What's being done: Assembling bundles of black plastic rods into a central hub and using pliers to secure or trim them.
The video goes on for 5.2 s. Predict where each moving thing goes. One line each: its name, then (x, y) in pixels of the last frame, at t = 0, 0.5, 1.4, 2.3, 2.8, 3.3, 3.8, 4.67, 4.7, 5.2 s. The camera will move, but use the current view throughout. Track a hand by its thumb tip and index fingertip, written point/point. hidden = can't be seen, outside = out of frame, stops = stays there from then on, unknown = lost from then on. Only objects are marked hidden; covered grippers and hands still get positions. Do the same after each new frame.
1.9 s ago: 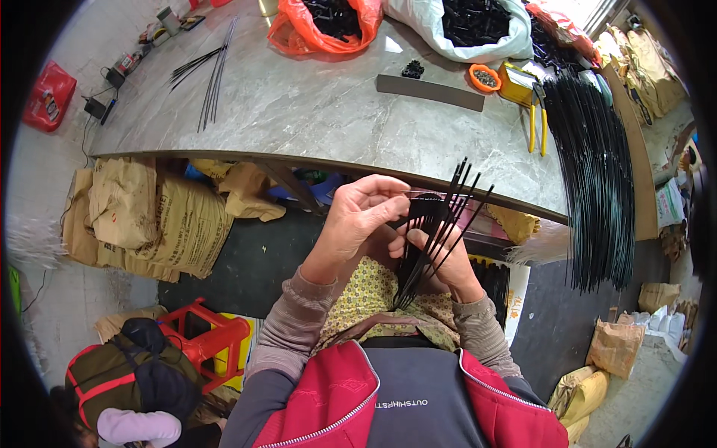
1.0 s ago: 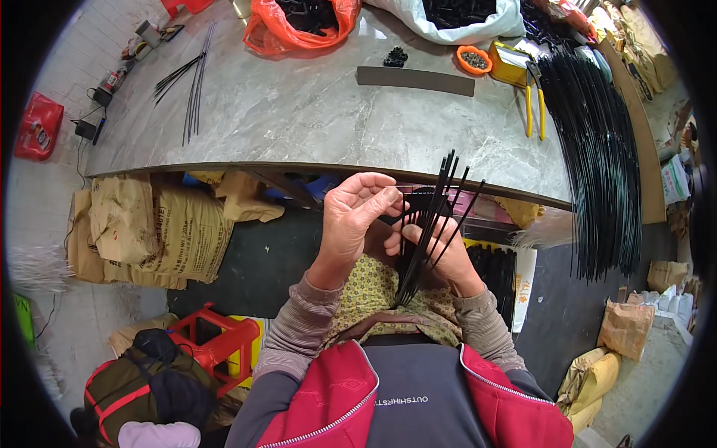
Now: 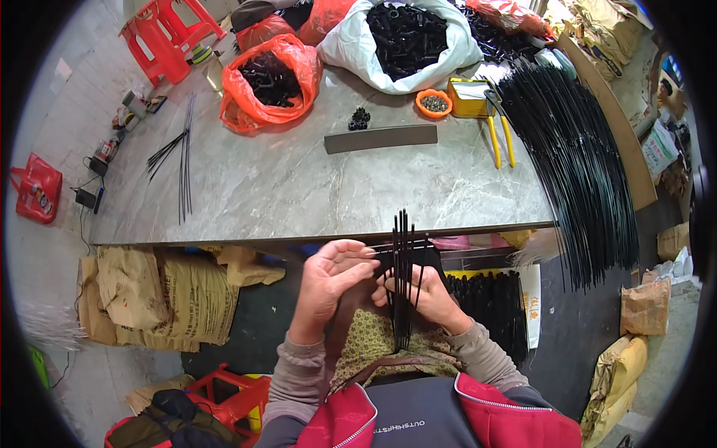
bundle of black rods with wire: (402, 282) (393, 284) (394, 283) (398, 274) (402, 284) (406, 291) (409, 301) stops
small black notched hub: hidden hidden hidden hidden (286, 102) (356, 218) (359, 242) (368, 245) stops
left hand: (363, 260)/(361, 247) (340, 133)/(337, 132) (339, 115)/(338, 109) (295, 103)/(290, 102) (280, 90)/(281, 85) (348, 216)/(357, 197) (351, 241)/(357, 219) (359, 246)/(369, 241) stops

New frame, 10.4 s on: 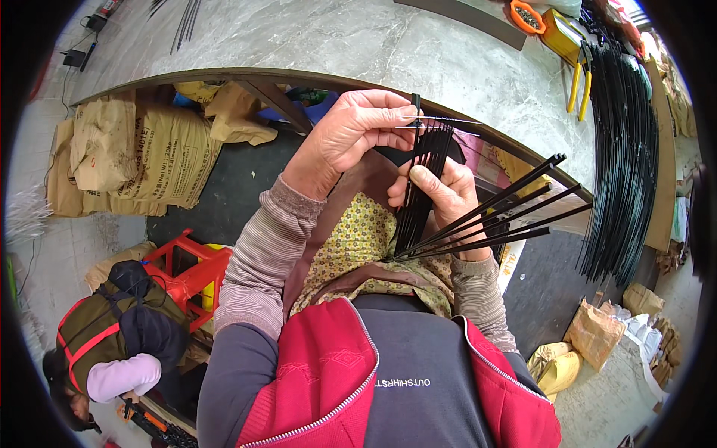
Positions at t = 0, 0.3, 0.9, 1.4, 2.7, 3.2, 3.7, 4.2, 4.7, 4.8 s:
bundle of black rods with wire: hidden (423, 208) (423, 204) (422, 203) (411, 193) (398, 186) (391, 188) stops
small black notched hub: (416, 114) (415, 115) (411, 113) (401, 115) (392, 115) (397, 114) (376, 113) (377, 112) (385, 110) (384, 110)
left hand: (405, 109)/(414, 109) (405, 112)/(414, 112) (400, 130)/(412, 108) (394, 129)/(400, 111) (388, 135)/(387, 111) (390, 133)/(390, 103) (360, 120)/(371, 104) (366, 117)/(376, 98) (378, 122)/(388, 101) (378, 120)/(387, 102)

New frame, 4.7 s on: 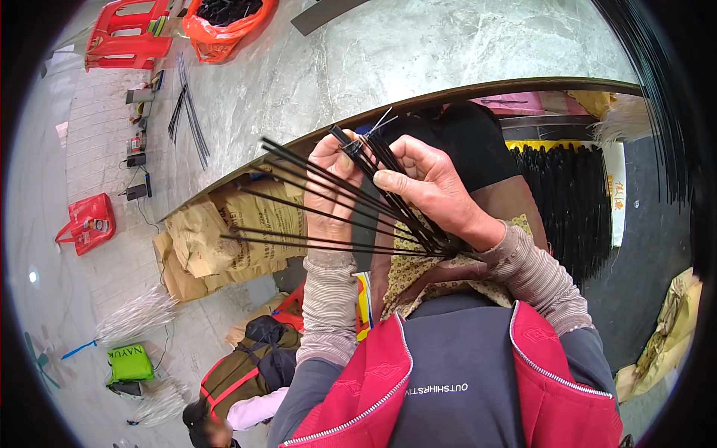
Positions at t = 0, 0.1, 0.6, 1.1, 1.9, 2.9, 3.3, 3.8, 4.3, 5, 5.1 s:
bundle of black rods with wire: (390, 205) (389, 206) (390, 208) (394, 209) (394, 212) (397, 211) (398, 212) (402, 211) (407, 213) (419, 181) (428, 187)
small black notched hub: (347, 142) (346, 143) (345, 148) (347, 148) (348, 155) (351, 156) (354, 160) (355, 160) (361, 158) (402, 147) (407, 146)
left hand: (346, 157)/(347, 132) (345, 156)/(346, 133) (346, 164)/(346, 137) (347, 165)/(345, 137) (349, 170)/(350, 145) (354, 164)/(354, 151) (345, 166)/(355, 154) (356, 177)/(355, 157) (356, 165)/(361, 152) (396, 155)/(406, 110) (402, 158)/(413, 118)
right hand: (379, 177)/(382, 172) (378, 176)/(383, 173) (384, 176)/(385, 179) (385, 177)/(386, 174) (387, 185)/(390, 179) (389, 186)/(394, 183) (396, 188)/(397, 185) (397, 188)/(406, 186) (399, 186)/(402, 185) (420, 168)/(409, 159) (427, 172)/(418, 163)

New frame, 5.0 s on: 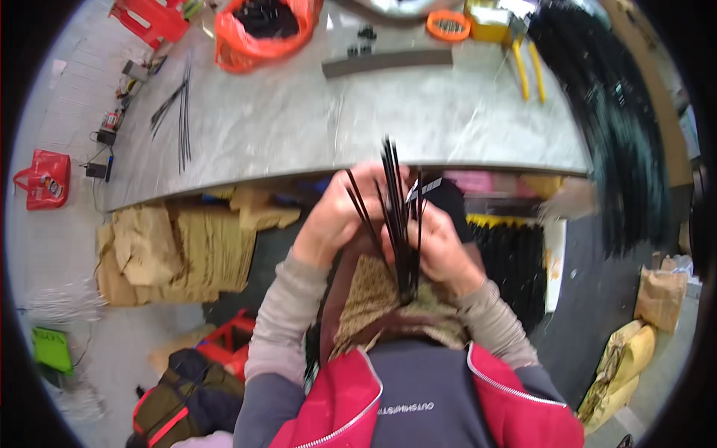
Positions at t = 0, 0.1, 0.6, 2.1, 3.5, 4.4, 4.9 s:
bundle of black rods with wire: (400, 233) (407, 239) (416, 227) (415, 216) (429, 229) (433, 233) (435, 233)
small black notched hub: (393, 203) (397, 203) hidden (402, 174) hidden hidden hidden
long black runner sleeve: hidden hidden hidden (390, 92) (406, 148) (419, 161) (421, 157)
left hand: (388, 208)/(402, 173) (392, 212)/(405, 181) (372, 145)/(382, 135) (382, 80)/(397, 62) (404, 169)/(406, 143) (413, 172)/(427, 149) (412, 169)/(425, 145)
right hand: (404, 222)/(392, 214) (408, 226)/(399, 219) (420, 216)/(410, 210) (414, 203)/(403, 206) (419, 213)/(405, 217) (427, 209)/(415, 215) (423, 204)/(424, 217)

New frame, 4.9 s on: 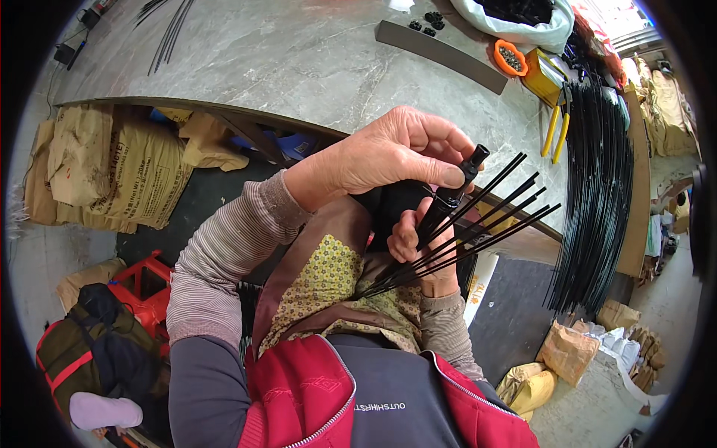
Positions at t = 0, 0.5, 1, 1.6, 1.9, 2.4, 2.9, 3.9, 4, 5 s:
long black runner sleeve: (468, 170) (470, 161) (467, 162) (468, 160) (465, 159) (461, 157) (457, 154) (468, 175) (469, 176) (479, 182)
left hand: (457, 178)/(475, 160) (458, 168)/(476, 151) (460, 170)/(487, 140) (463, 176)/(487, 161) (463, 180)/(485, 149) (451, 180)/(478, 144) (447, 173)/(474, 144) (463, 190)/(493, 155) (463, 191)/(493, 157) (468, 194)/(492, 157)
right hand: (434, 211)/(425, 223) (433, 213)/(424, 222) (435, 216)/(420, 217) (434, 216)/(425, 222) (434, 217)/(424, 220) (434, 216)/(419, 215) (435, 220)/(414, 201) (440, 214)/(433, 220) (441, 214)/(433, 220) (444, 214)/(438, 228)

